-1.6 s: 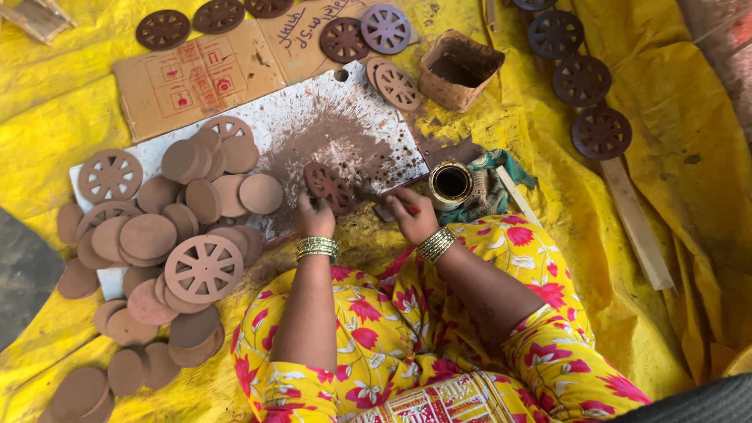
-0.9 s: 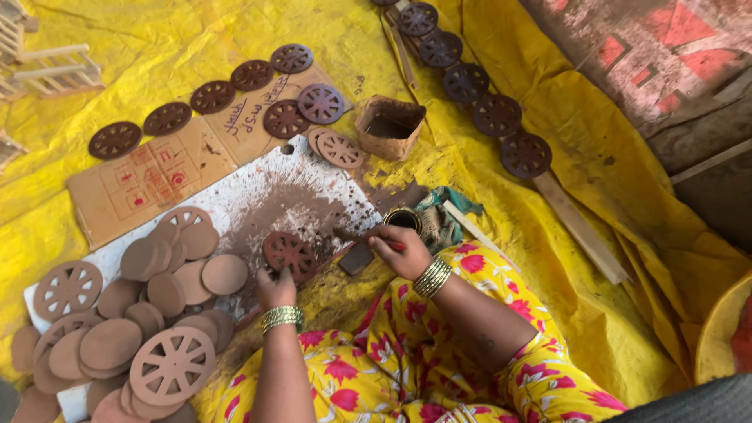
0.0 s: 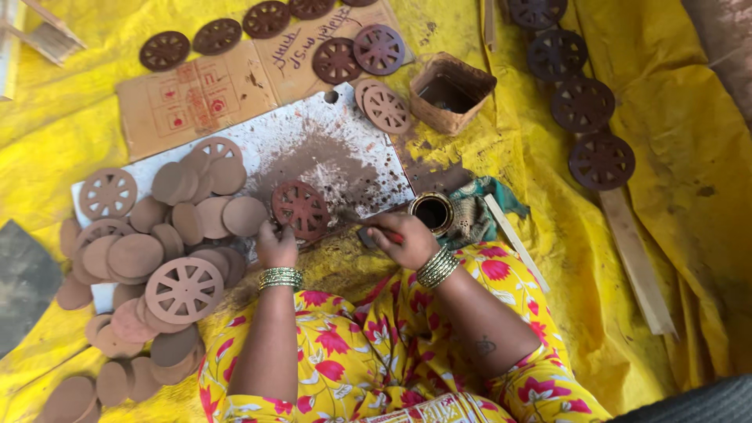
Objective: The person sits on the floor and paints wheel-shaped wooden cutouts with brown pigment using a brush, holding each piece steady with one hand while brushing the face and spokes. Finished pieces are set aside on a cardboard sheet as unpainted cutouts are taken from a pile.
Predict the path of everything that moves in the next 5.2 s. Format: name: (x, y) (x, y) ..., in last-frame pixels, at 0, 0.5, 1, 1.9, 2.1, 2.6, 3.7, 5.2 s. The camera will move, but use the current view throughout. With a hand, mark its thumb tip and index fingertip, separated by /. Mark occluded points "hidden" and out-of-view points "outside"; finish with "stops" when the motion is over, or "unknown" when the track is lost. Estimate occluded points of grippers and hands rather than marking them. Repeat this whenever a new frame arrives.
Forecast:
red-handled paintbrush: (369, 226) (358, 244) (361, 278) (367, 261) (376, 228) (387, 192) (461, 196) (445, 195)
dark brown spoked wooden wheel: (300, 210) (283, 151) (279, 108) (281, 72) stops
light tan spoked wooden wheel: (385, 109) (385, 109) (385, 109) (385, 109) (385, 109) (385, 109) (385, 109) (301, 227)
left hand: (288, 221)/(279, 223) (272, 159)/(262, 148) (279, 130)/(279, 119) (282, 198)/(278, 174) (223, 258)/(218, 235) (231, 347)/(213, 331) (337, 207)/(337, 187) (297, 234)/(287, 217)
right hand: (371, 233)/(367, 223) (357, 253)/(356, 245) (361, 289)/(357, 276) (364, 267)/(362, 256) (370, 232)/(369, 225) (386, 190)/(380, 180) (459, 190)/(461, 189) (432, 190)/(438, 185)

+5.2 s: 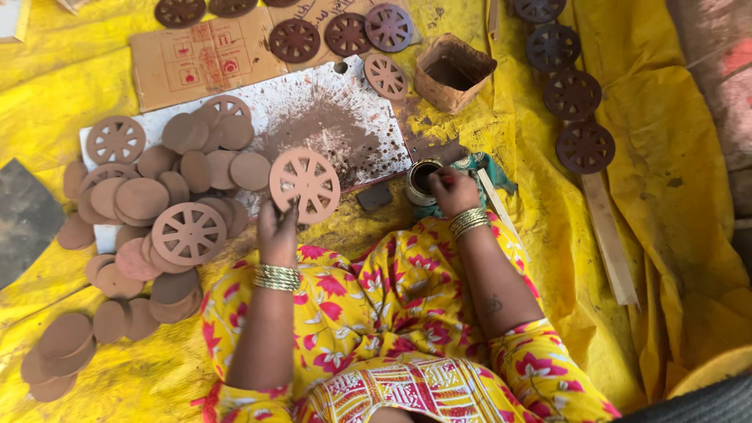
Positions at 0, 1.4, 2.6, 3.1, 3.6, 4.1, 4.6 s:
red-handled paintbrush: (439, 177) (463, 167) (463, 166) (467, 168) (458, 172) stops
light tan spoked wooden wheel: (304, 186) (322, 180) (315, 183) (315, 183) (315, 182) (315, 182) (318, 177)
left hand: (294, 204)/(286, 187) (333, 164)/(322, 158) (323, 170)/(315, 163) stops
right hand: (427, 171)/(434, 168) (457, 153)/(456, 152) (464, 157)/(463, 157) (467, 163)/(468, 161) (459, 173)/(460, 170) stops

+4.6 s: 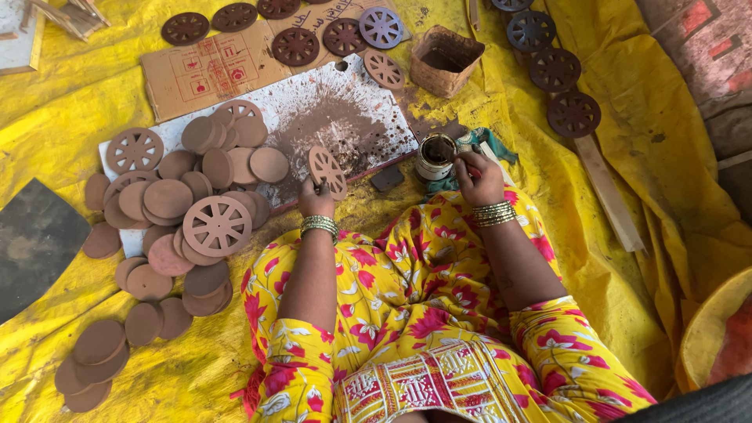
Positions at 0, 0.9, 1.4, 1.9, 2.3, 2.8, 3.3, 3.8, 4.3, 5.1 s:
red-handled paintbrush: (457, 159) (464, 162) (473, 161) (475, 140) (458, 148) (397, 173) (391, 172) (381, 179) (389, 173) (381, 178)
light tan spoked wooden wheel: (327, 173) (332, 166) (335, 176) (335, 153) (345, 164) (344, 174) (337, 180) stops
left hand: (325, 178)/(317, 168) (321, 179)/(315, 166) (326, 178)/(324, 165) (339, 160)/(330, 144) (345, 165)/(334, 158) (336, 187)/(329, 172) (334, 187)/(323, 177) (335, 189)/(321, 184) stops
right hand: (457, 161)/(457, 156) (464, 157)/(463, 156) (477, 150)/(474, 151) (515, 140)/(496, 139) (490, 143)/(472, 152) (411, 173)/(400, 170) (395, 173)/(386, 168) (389, 179)/(378, 176) stops

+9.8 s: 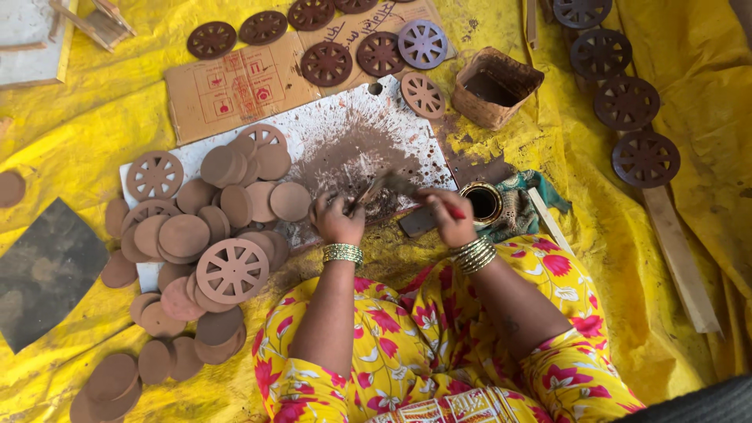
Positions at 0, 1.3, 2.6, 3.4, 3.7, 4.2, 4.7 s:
red-handled paintbrush: (423, 196) (422, 201) (412, 214) (421, 197) (417, 198) (413, 202) (411, 202)
right hand: (431, 197)/(421, 192) (430, 205)/(418, 200) (419, 215)/(411, 211) (425, 205)/(419, 194) (421, 205)/(414, 198) stops

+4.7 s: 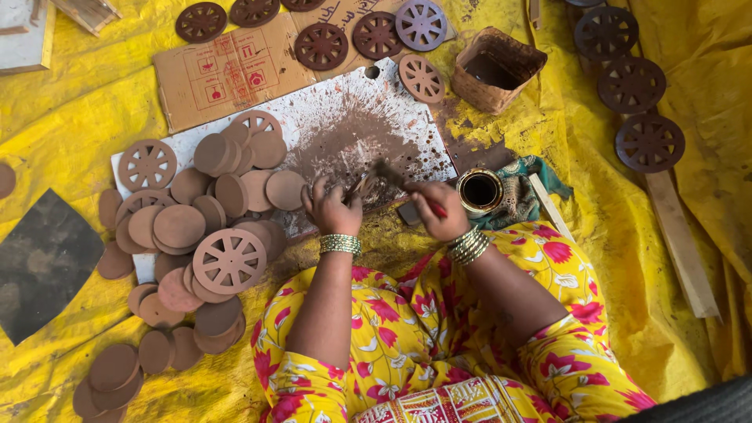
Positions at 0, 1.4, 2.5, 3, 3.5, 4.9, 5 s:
left hand: (355, 199)/(344, 194) (352, 200)/(343, 193) (371, 190)/(361, 187) (363, 195)/(352, 187) (351, 197)/(342, 192) stops

